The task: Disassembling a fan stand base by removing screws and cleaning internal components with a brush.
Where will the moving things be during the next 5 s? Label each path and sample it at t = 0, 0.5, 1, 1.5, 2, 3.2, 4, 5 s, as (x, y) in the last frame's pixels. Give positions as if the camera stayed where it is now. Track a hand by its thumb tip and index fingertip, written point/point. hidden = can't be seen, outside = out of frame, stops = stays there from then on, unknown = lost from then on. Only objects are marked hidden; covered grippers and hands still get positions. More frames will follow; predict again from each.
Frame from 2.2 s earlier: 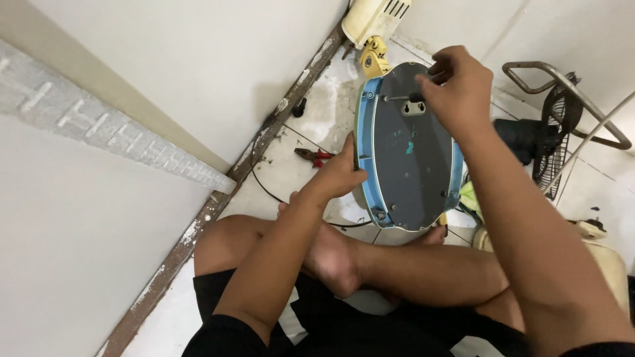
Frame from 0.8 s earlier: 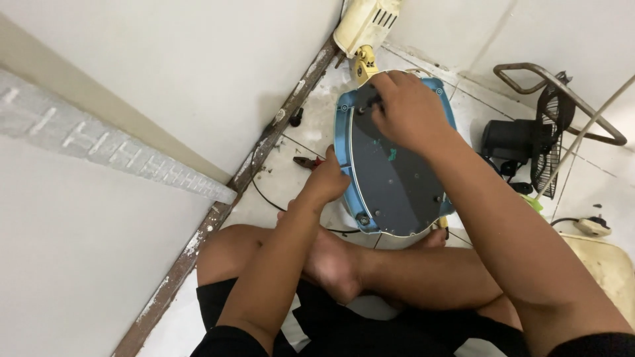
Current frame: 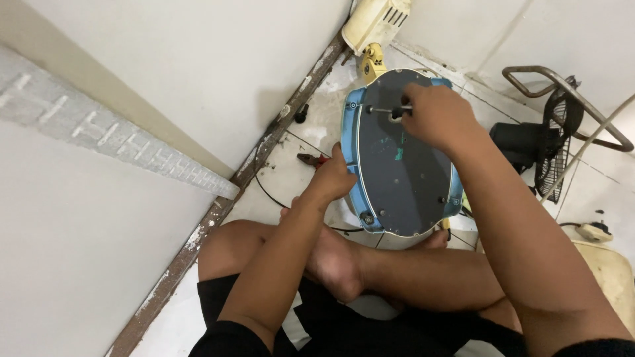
black-handled screwdriver: (399, 111) (402, 118) (387, 115) (383, 101) (363, 107) (404, 164) (403, 162) (393, 166)
screw with black rubber foot: (369, 109) (369, 109) (369, 109) hidden hidden (383, 164) (381, 161) hidden
left hand: (350, 174)/(336, 145) (350, 173)/(336, 145) (351, 175)/(336, 146) (352, 173)/(338, 144) (350, 173)/(336, 143) (375, 166)/(378, 161) (374, 170)/(376, 160) (305, 112)/(306, 112)
right hand: (411, 117)/(413, 106) (418, 123)/(411, 114) (401, 117)/(401, 117) (375, 116)/(381, 100) (369, 114)/(370, 100) (382, 168)/(385, 161) (382, 164)/(385, 159) (372, 175)/(375, 166)

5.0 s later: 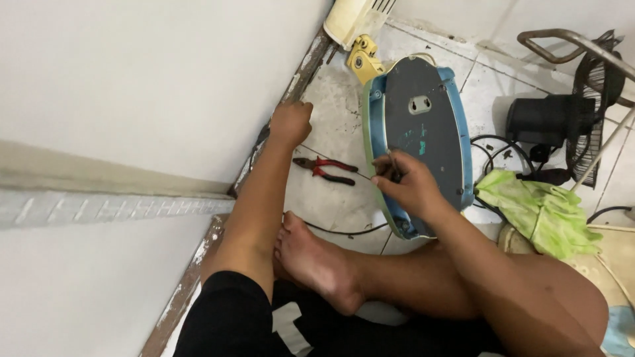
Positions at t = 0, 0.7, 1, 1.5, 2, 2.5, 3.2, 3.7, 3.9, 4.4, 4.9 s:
blue fan base with grey bottom plate: (419, 146) (411, 154) (406, 155) (404, 157) (404, 157) (401, 156) (400, 156) (401, 158) (402, 157) (389, 165) (389, 168)
black-handled screwdriver: (395, 169) (372, 174) (369, 167) (461, 121) (461, 107) (448, 88) (436, 93) (448, 83) (460, 68) (449, 90) (459, 96)
left hand: (303, 116)/(303, 116) (355, 145)/(336, 116) (341, 152)/(332, 125) (341, 155)/(329, 122) (341, 156)/(328, 123) (345, 151)/(327, 123) (346, 155)/(327, 122) (350, 154)/(328, 123) (344, 158)/(326, 126) (328, 158)/(317, 126) (330, 146)/(322, 131)
right hand: (371, 181)/(376, 170) (372, 190)/(362, 168) (362, 177)/(362, 149) (458, 130)/(460, 116) (467, 115)/(462, 106) (476, 88)/(480, 87) (461, 95)/(472, 104) (455, 74)/(446, 58) (451, 67)/(461, 50) (446, 71)/(462, 72) (464, 81)/(470, 86)

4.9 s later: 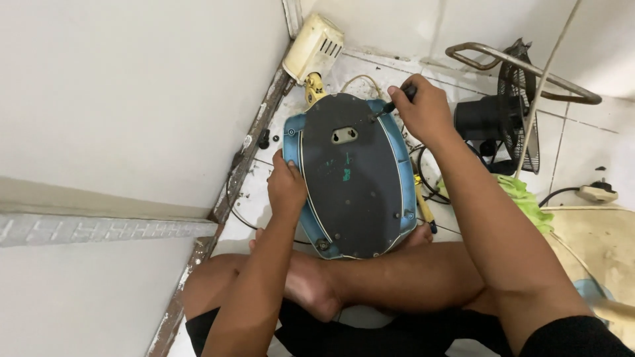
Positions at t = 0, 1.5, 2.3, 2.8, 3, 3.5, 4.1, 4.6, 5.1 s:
blue fan base with grey bottom plate: (349, 176) (346, 176) (345, 175) (344, 175) (345, 175) (357, 176) (358, 175) (367, 176) (366, 178)
black-handled screwdriver: (393, 104) (392, 110) (384, 118) (396, 114) (402, 141) (385, 174) (381, 183) (429, 146) (410, 145)
screw with black rubber foot: (371, 118) (371, 118) (375, 118) (377, 119) (380, 128) (360, 168) hidden hidden (268, 161)
left hand: (290, 163)/(282, 151) (286, 164)/(279, 152) (287, 165)/(279, 151) (288, 167)/(277, 150) (289, 166)/(274, 146) (320, 162)/(325, 138) (309, 158)/(301, 149) (269, 156)/(270, 151) (315, 159)/(296, 156)
right hand: (393, 91)/(402, 94) (402, 103)/(405, 98) (396, 127)/(391, 111) (374, 121)/(380, 115) (381, 131)/(378, 121) (367, 171)/(365, 160) (361, 171)/(359, 159) (411, 150)/(414, 149) (390, 146)/(404, 147)

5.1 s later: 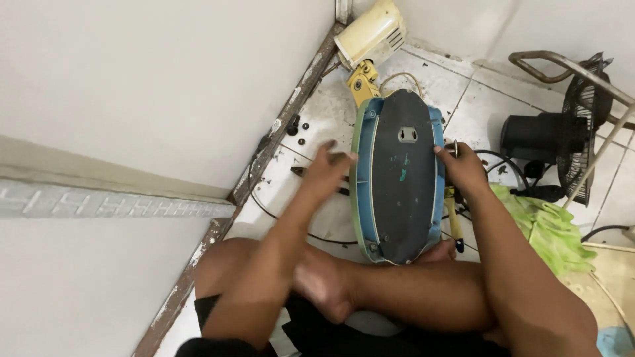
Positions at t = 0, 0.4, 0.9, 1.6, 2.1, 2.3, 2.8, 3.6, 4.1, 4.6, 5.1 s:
black-handled screwdriver: (456, 150) (458, 150) (464, 143) (467, 146) (464, 144) (469, 146) (472, 146) (479, 163) (404, 269) (398, 262) (396, 257)
left hand: (356, 153)/(333, 143) (359, 172)/(341, 155) (356, 182)/(330, 160) (354, 177)/(328, 164) (340, 165)/(331, 159) (335, 166)/(327, 157) (334, 170)/(328, 158) (332, 168)/(324, 155) (334, 165)/(328, 150) (337, 167)/(332, 151) (339, 167)/(333, 151)
right hand: (434, 148)/(448, 151) (433, 150)/(442, 156) (443, 143)/(455, 145) (436, 156)/(452, 147) (439, 146)/(450, 145) (445, 146)/(453, 145) (448, 150)/(456, 145) (471, 176)/(478, 162) (411, 284)/(406, 259) (403, 276)/(403, 263) (412, 273)/(409, 267)

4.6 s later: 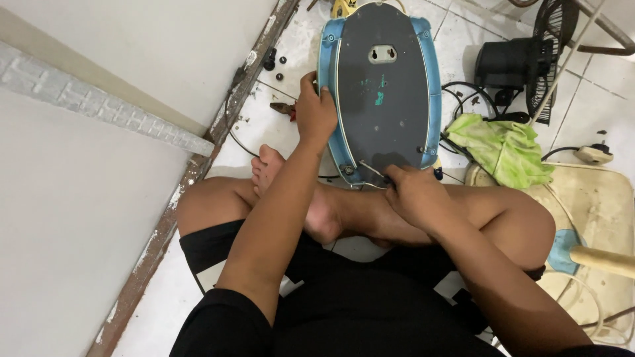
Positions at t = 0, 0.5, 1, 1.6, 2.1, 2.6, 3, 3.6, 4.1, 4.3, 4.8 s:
blue fan base with grey bottom plate: (380, 97) (380, 97) (380, 96) (383, 97) (383, 96) (383, 96) (384, 95) (386, 94) (389, 94) (392, 97) (395, 97)
black-handled screwdriver: (385, 178) (384, 170) (387, 153) (384, 164) (382, 167) (384, 165) (391, 164) (392, 160) (395, 161) (392, 156) (395, 156)
left hand: (323, 88)/(315, 74) (324, 88)/(317, 73) (324, 88)/(317, 72) (327, 89)/(319, 71) (328, 90)/(319, 71) (327, 89)/(318, 71) (331, 87)/(318, 68) (387, 172)/(401, 150) (383, 173)/(391, 160) (394, 172)/(394, 154) (394, 170)/(397, 155)
right hand: (391, 189)/(389, 179) (400, 182)/(396, 180) (380, 157)/(385, 145) (400, 165)/(400, 163) (390, 175)/(392, 168) (399, 171)/(398, 166) (391, 174)/(403, 159) (387, 176)/(401, 156) (392, 171)/(398, 154) (394, 165)/(396, 152) (406, 167)/(401, 149)

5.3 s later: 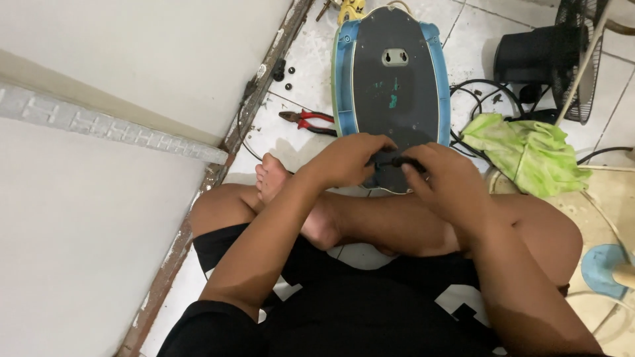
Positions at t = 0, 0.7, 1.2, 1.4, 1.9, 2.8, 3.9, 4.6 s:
black-handled screwdriver: (400, 162) (407, 170) (479, 150) (472, 154) (480, 163) (471, 162) (459, 154) (464, 153)
left hand: (372, 168)/(390, 148) (371, 169)/(374, 162) (375, 169)/(380, 159) (375, 168)/(381, 158) (370, 173)/(376, 162) (370, 171)/(375, 162) (375, 170)/(376, 164) (275, 68)/(270, 61)
right hand: (406, 171)/(407, 158) (415, 180)/(419, 169) (503, 161)/(503, 148) (492, 162)/(488, 153) (504, 167)/(497, 162) (489, 172)/(486, 159) (468, 162)/(463, 155) (474, 163)/(472, 154)

